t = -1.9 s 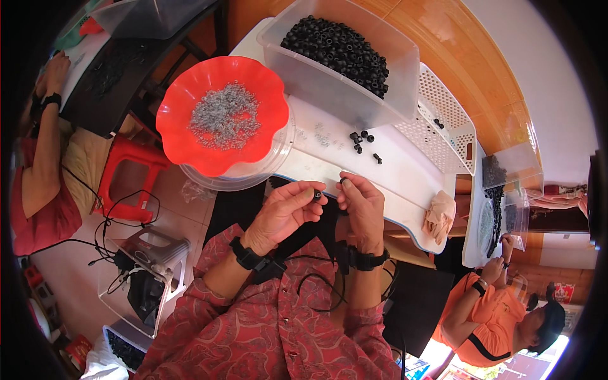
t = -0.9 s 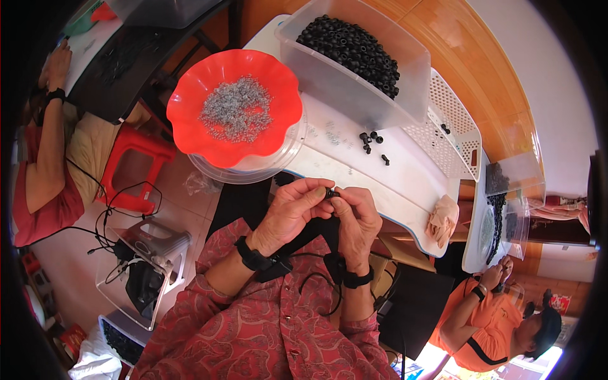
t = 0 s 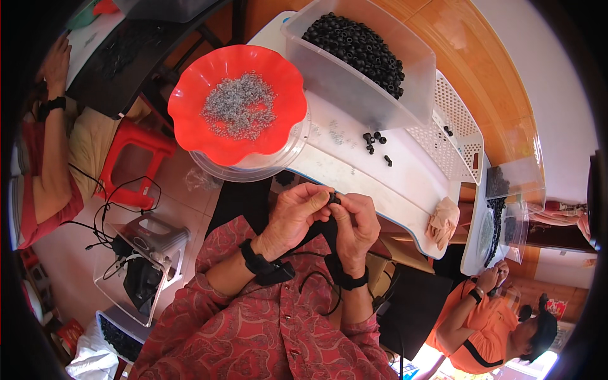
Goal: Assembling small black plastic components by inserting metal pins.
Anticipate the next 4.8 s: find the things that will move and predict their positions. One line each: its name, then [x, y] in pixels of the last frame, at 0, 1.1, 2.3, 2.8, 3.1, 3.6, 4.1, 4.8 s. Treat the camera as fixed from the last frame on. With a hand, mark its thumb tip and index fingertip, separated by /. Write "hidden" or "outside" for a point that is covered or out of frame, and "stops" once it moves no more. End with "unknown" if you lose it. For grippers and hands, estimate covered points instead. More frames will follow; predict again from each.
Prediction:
black plastic cap: [332, 198] [332, 214] [337, 212] [347, 197] [439, 142] hidden hidden hidden
black plastic cap: [367, 136] [367, 136] [367, 136] [367, 136] [367, 136] [367, 136] [369, 136] [345, 173]
left hand: [320, 194]/[329, 191] [329, 206]/[325, 205] [337, 242]/[347, 194] [342, 230]/[349, 185] [327, 202]/[331, 183] [324, 196]/[327, 184] unknown
right hand: [334, 205]/[340, 197] [328, 227]/[331, 203] [329, 223]/[340, 209] [342, 210]/[353, 191] [436, 147]/[438, 137] [391, 153]/[389, 151] [364, 137]/[369, 136] [343, 181]/[362, 157]

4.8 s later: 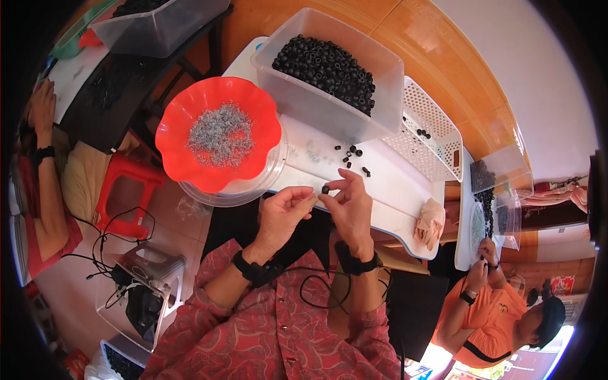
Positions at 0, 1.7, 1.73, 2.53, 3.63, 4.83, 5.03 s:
black plastic cap: [325, 189] [305, 202] [305, 202] [311, 211] [313, 214] [311, 208] [311, 208]
small metal pin: hidden [328, 199] [326, 202] [315, 209] hidden hidden hidden
small black plastic insert: hidden hidden hidden [368, 175] [370, 174] [317, 210] [317, 210]
left hand: [313, 199]/[313, 190] [297, 202]/[306, 192] [298, 202]/[306, 193] [306, 209]/[312, 202] [304, 210]/[316, 206] [302, 203]/[314, 199] [303, 203]/[315, 198]
right hand: [325, 197]/[341, 172] [334, 203]/[335, 202] [333, 204]/[333, 203] [319, 216]/[322, 213] [370, 178]/[373, 176] [321, 216]/[321, 207] [322, 216]/[322, 207]

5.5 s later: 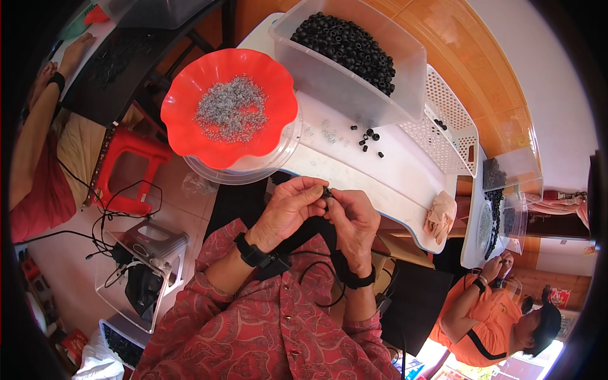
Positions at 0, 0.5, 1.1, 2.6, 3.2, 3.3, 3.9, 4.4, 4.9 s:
black plastic cap: [325, 192] [326, 193] [326, 194] [325, 198] [324, 205] [324, 207] [321, 204] [329, 199] [331, 205]
left hand: [316, 187]/[326, 183] [316, 188]/[327, 186] [316, 188]/[328, 186] [319, 191]/[323, 192] [322, 195]/[324, 198] [321, 196]/[323, 196] [317, 194]/[315, 185] [328, 222]/[333, 181] [330, 225]/[337, 187]
right hand: [332, 201]/[334, 192] [332, 203]/[333, 195] [332, 204]/[335, 195] [327, 210]/[330, 204] [326, 214]/[333, 201] [325, 215]/[332, 198] [317, 218]/[320, 195] [324, 211]/[330, 190] [327, 213]/[333, 197]

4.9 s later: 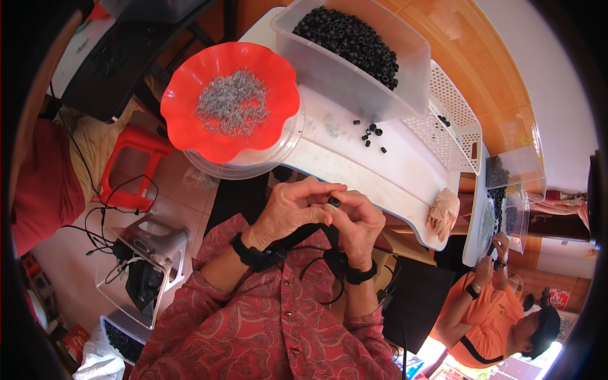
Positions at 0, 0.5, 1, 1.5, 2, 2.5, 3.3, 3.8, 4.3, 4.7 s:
black plastic cap: [333, 201] [416, 151] hidden hidden hidden hidden hidden hidden hidden hidden
black plastic cap: [379, 132] [379, 132] [379, 132] [377, 133] [336, 178] [322, 183] [318, 179] [322, 185] stops
small metal pin: hidden hidden hidden hidden hidden hidden [335, 175] [326, 183] hidden hidden
left hand: [333, 222]/[339, 183] [319, 183]/[321, 162] [317, 181]/[318, 164] [318, 182]/[319, 164] [322, 178]/[328, 169] [316, 182]/[323, 174] [308, 180]/[319, 169] [313, 184]/[323, 175] [314, 186]/[325, 179] [314, 187]/[327, 181]
right hand: [330, 210]/[335, 193] [413, 154]/[417, 141] [421, 130]/[417, 126] [377, 137]/[381, 130] [338, 185]/[341, 177] [346, 166]/[345, 160] [340, 176]/[342, 172] [329, 193]/[332, 187] stops

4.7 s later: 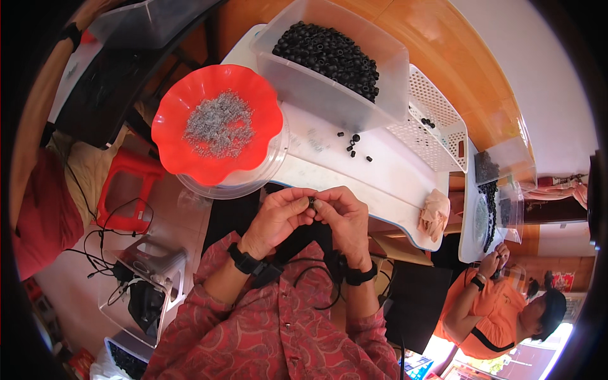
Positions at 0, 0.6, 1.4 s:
right hand: [318, 202]/[320, 198] [319, 205]/[321, 200] [357, 160]/[360, 153]

